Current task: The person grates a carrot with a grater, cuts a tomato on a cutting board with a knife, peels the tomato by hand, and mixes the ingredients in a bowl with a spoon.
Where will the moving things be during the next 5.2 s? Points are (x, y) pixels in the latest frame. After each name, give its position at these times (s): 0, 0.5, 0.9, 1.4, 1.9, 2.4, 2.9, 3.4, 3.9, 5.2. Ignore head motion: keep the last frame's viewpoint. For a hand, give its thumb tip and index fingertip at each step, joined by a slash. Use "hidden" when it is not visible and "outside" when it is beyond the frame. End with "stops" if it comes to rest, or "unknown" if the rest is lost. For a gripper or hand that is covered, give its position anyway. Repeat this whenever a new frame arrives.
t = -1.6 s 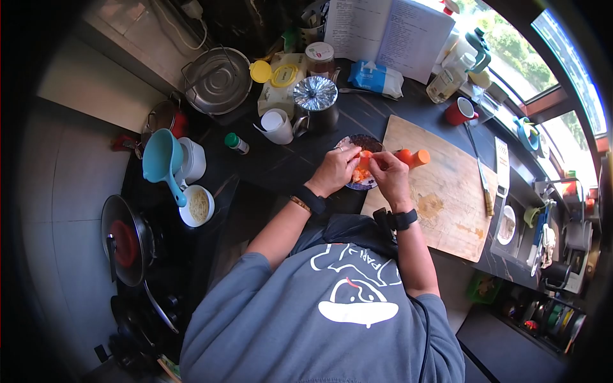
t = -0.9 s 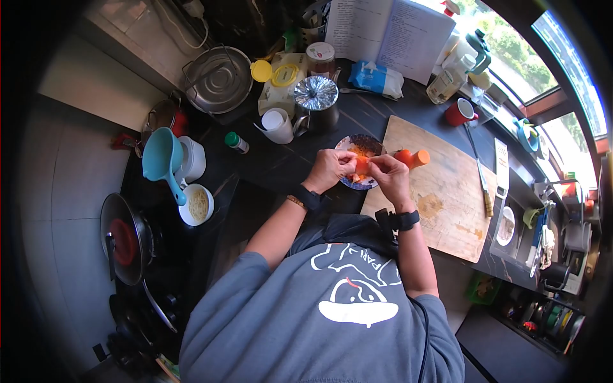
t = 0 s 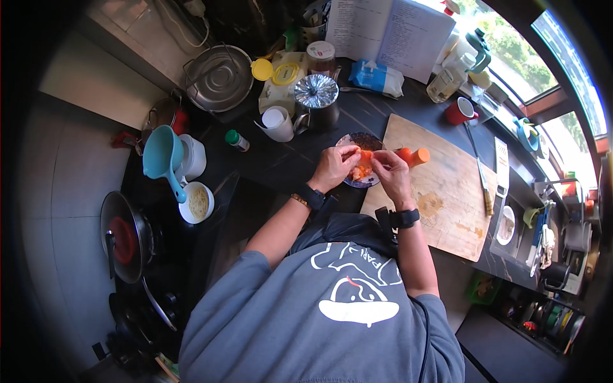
left hand: (358, 157)/(356, 148) (359, 165)/(359, 161) (352, 163)/(354, 150) (361, 165)/(362, 156) (360, 162)/(362, 159) (354, 155)/(355, 150) (364, 162)/(365, 158) (359, 153)/(359, 152) (359, 153)/(360, 149) (355, 158)/(354, 144)

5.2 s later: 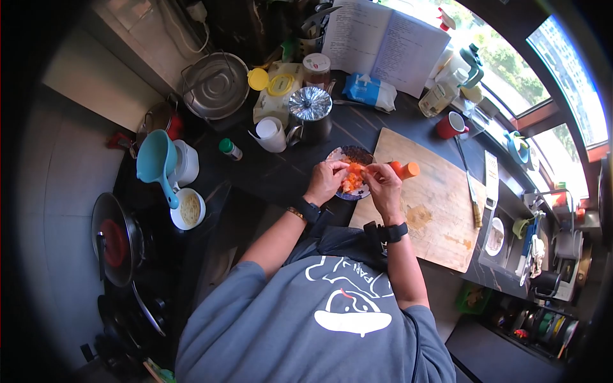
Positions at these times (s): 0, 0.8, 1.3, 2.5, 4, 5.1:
left hand: (346, 170)/(345, 156) (350, 171)/(352, 171) (345, 166)/(347, 165) (341, 158)/(342, 156) (353, 171)/(353, 166) (344, 172)/(348, 172)
right hand: (365, 173)/(368, 170) (362, 179)/(364, 175) (367, 176)/(369, 173) (368, 172)/(370, 170) (358, 176)/(357, 174) (352, 179)/(353, 176)

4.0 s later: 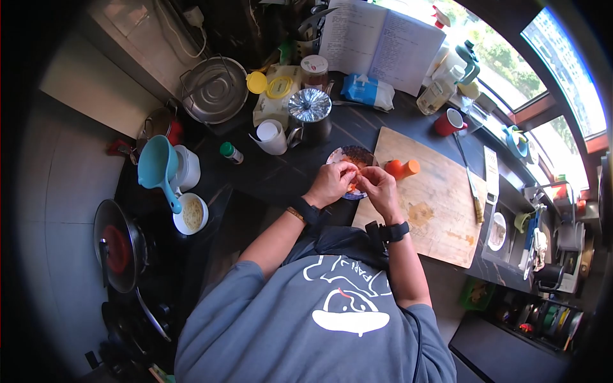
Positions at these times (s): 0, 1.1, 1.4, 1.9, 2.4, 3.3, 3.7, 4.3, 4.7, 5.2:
blue patterned bowl: (352, 171) (352, 171) (352, 171) (352, 171) (352, 171) (352, 171) (352, 171) (352, 173) (345, 186) (345, 185)
metal spoon: (462, 153) (462, 153) (462, 153) (462, 153) (462, 153) (462, 153) (464, 146) (469, 171) (364, 190) (346, 187)
left hand: (354, 171)/(354, 165) (345, 172)/(349, 172) (343, 171)/(349, 171) (345, 168)/(344, 163) (347, 173)/(354, 152) (351, 193)/(350, 177) (335, 202)/(332, 187) (334, 179)/(331, 185) (324, 188)/(318, 187) (323, 192)/(325, 186)
right hand: (359, 175)/(358, 174) (354, 178)/(354, 175) (354, 181)/(356, 176) (370, 174)/(371, 169) (370, 176)/(366, 163) (465, 161)/(468, 156) (466, 157)/(470, 154) (469, 175)/(467, 168) (366, 192)/(364, 188) (353, 196)/(351, 190)

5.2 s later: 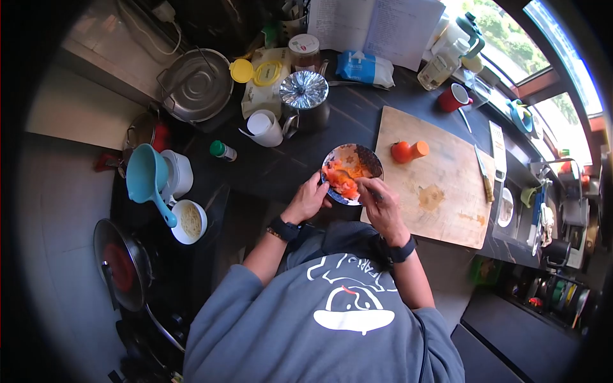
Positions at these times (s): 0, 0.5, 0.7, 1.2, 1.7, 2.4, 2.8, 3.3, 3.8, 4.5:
metal spoon: (354, 180) (373, 181) (374, 183) (357, 198) (375, 179) (367, 204) (375, 187) (364, 186) (362, 193) (360, 186)
right hand: (363, 188)/(360, 182) (375, 180)/(374, 175) (374, 179)/(370, 177) (356, 199)/(355, 196) (376, 177)/(372, 173) (365, 208)/(362, 199) (379, 180)/(376, 175) (367, 191)/(364, 183) (367, 194)/(361, 187) (364, 190)/(361, 181)

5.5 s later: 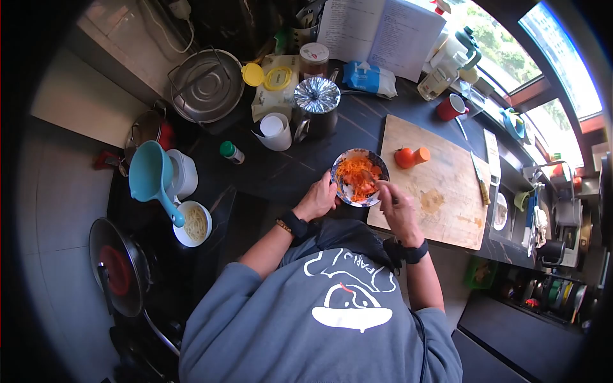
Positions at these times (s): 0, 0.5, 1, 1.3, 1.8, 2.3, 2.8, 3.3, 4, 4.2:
metal spoon: (377, 186) (369, 195) (367, 190) (360, 193) (367, 187) (360, 199) (369, 186) (374, 193) (373, 187) (369, 186)
left hand: (334, 183)/(336, 171) (333, 183)/(334, 171) (333, 183)/(335, 173) (334, 182)/(335, 172) (339, 193)/(334, 170) (336, 184)/(336, 174) (344, 197)/(330, 169) (336, 195)/(339, 181) (329, 205)/(325, 201) (344, 184)/(343, 180)
right hand: (383, 187)/(377, 182) (373, 199)/(369, 196) (368, 197)/(367, 192) (359, 194)/(358, 191) (360, 191)/(360, 188) (356, 202)/(357, 203) (368, 186)/(366, 182) (376, 195)/(374, 192) (373, 193)/(372, 188) (371, 191)/(370, 187)

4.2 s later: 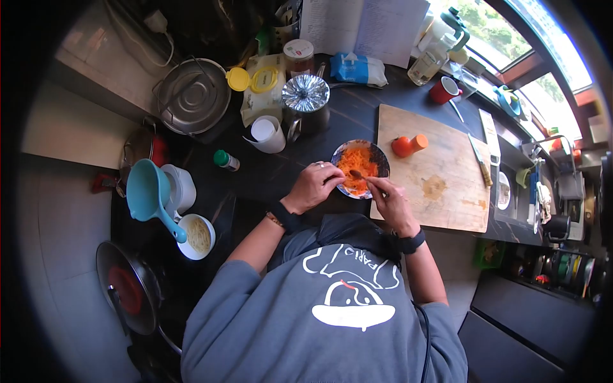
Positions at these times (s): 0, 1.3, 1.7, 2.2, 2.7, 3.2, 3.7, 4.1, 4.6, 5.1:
metal spoon: (368, 181) (366, 181) (380, 165) (368, 183) (377, 176) (381, 181) (371, 177) (375, 184) (375, 187) (359, 174)
left hand: (342, 182)/(341, 177) (335, 156)/(334, 149) stops
right hand: (370, 185)/(369, 181) (371, 190)/(368, 184) (379, 170)/(378, 163) (370, 186)/(368, 179) (377, 173)/(373, 173) (376, 182)/(374, 178) (371, 183)/(369, 177) (376, 187)/(374, 181) (377, 190)/(375, 186) (359, 179)/(357, 177)

